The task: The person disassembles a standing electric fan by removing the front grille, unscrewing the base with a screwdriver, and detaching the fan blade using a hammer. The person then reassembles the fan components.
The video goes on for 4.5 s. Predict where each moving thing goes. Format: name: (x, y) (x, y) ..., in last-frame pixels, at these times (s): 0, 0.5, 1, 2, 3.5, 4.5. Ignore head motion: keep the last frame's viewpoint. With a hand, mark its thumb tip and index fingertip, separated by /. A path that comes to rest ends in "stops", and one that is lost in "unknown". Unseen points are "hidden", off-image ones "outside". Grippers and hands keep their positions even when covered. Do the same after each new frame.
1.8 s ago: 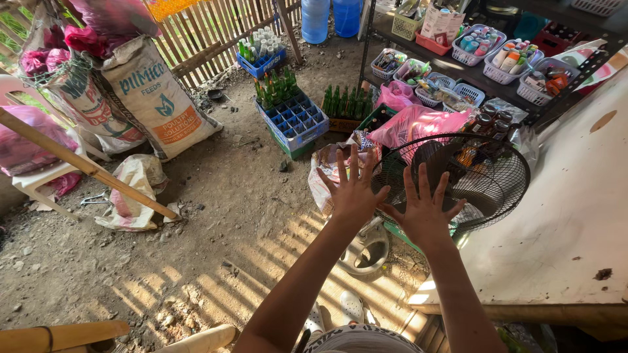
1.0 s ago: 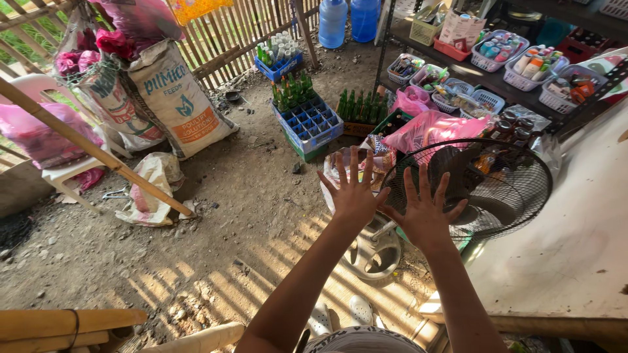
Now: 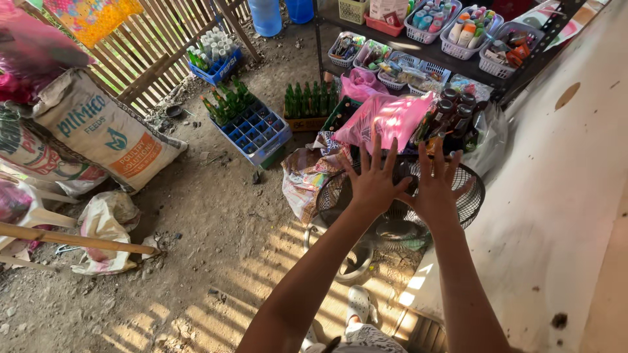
black standing electric fan: (397, 211) (375, 214) (322, 241) (315, 239) (225, 241) (139, 248)
yellow and black screwdriver: outside outside outside outside outside (219, 313)
left hand: (411, 180)/(393, 140) (358, 179)/(355, 158) (295, 206)/(296, 200) (292, 203)/(291, 198) (118, 289)/(140, 277) (78, 254)/(62, 266)
right hand: (390, 197)/(422, 144) (369, 200)/(401, 159) (319, 217)/(339, 163) (332, 246)/(340, 205) (259, 192)/(262, 191) (151, 197)/(154, 195)

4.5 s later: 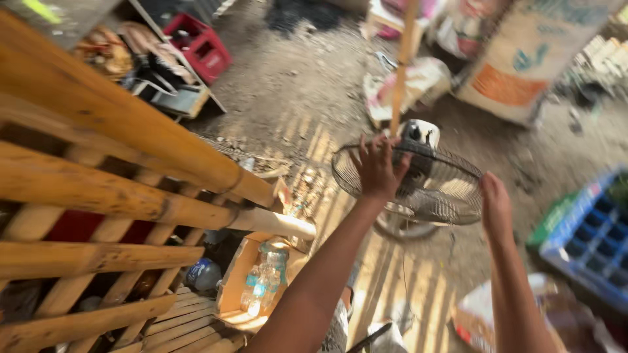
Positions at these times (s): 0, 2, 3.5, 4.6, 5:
black standing electric fan: (412, 181) (426, 147) (423, 145) (542, 158) (555, 138)
yellow and black screwdriver: (368, 340) hidden (381, 121) (540, 124) (481, 148)
left hand: (407, 154)/(391, 141) (418, 108)/(410, 92) (374, 93)/(392, 99) (561, 120)/(567, 121) (491, 158)/(492, 142)

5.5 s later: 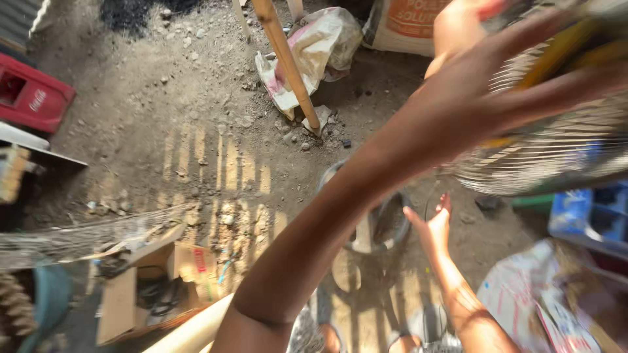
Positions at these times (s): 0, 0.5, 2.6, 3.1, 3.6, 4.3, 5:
black standing electric fan: (510, 137) (412, 181) hidden hidden (389, 214) (391, 204) (373, 228)
yellow and black screwdriver: (540, 74) (344, 207) hidden hidden hidden (355, 240) (349, 308)
left hand: (511, 150)/(509, 89) (348, 188)/(340, 181) unknown
right hand: (416, 202)/(455, 184) (447, 144)/(458, 140) (423, 191)/(419, 176) (385, 252)/(387, 248) (395, 215)/(388, 218) (410, 161)/(411, 164) (384, 175)/(385, 179)

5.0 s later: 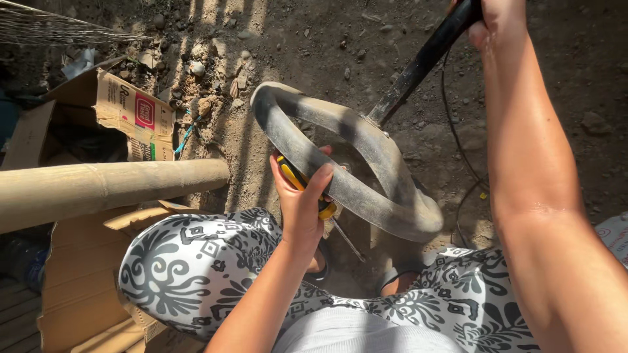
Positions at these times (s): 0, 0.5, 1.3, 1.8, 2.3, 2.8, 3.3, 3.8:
black standing electric fan: (417, 74) (440, 70) outside (430, 47) (416, 10) outside outside outside
yellow and black screwdriver: (322, 204) (325, 213) outside outside outside (404, 35) (415, 16) (436, 52)
left hand: (329, 167)/(296, 141) (328, 186)/(311, 156) outside outside outside outside (398, 12)/outside outside

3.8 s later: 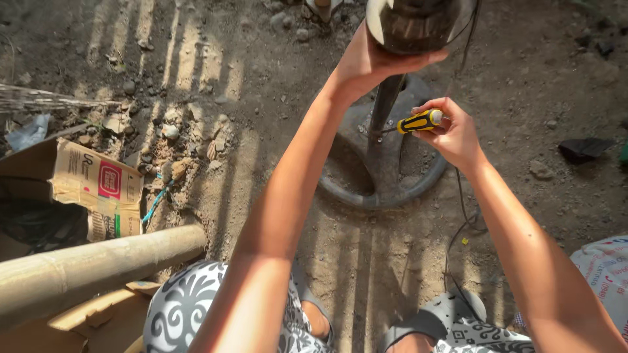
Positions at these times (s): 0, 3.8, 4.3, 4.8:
black standing electric fan: (392, 83) (388, 109) stops
yellow and black screwdriver: (412, 124) (410, 105) (401, 107) (402, 108)
left hand: (428, 62)/(428, 24) (430, 51)/(423, 50) (428, 55)/(420, 55) (433, 49)/(426, 50)
right hand: (416, 132)/(425, 109) (424, 102)/(433, 90) (414, 98)/(420, 97) (408, 107)/(407, 90)

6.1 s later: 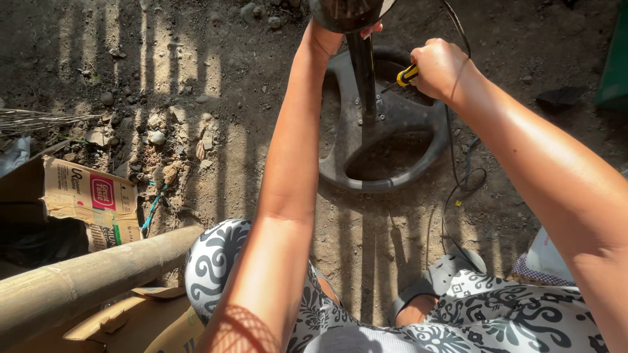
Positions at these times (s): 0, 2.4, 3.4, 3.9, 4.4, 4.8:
black standing electric fan: (361, 64) hidden (368, 49) (363, 84) (360, 83) (359, 81)
yellow and black screwdriver: (404, 76) (389, 79) (395, 87) (401, 130) (377, 158) (370, 174)
right hand: (414, 79)/(417, 65) (405, 75)/(394, 66) (410, 86)/(415, 84) (399, 124)/(403, 140) (370, 173)/(373, 161) (360, 185)/(362, 174)

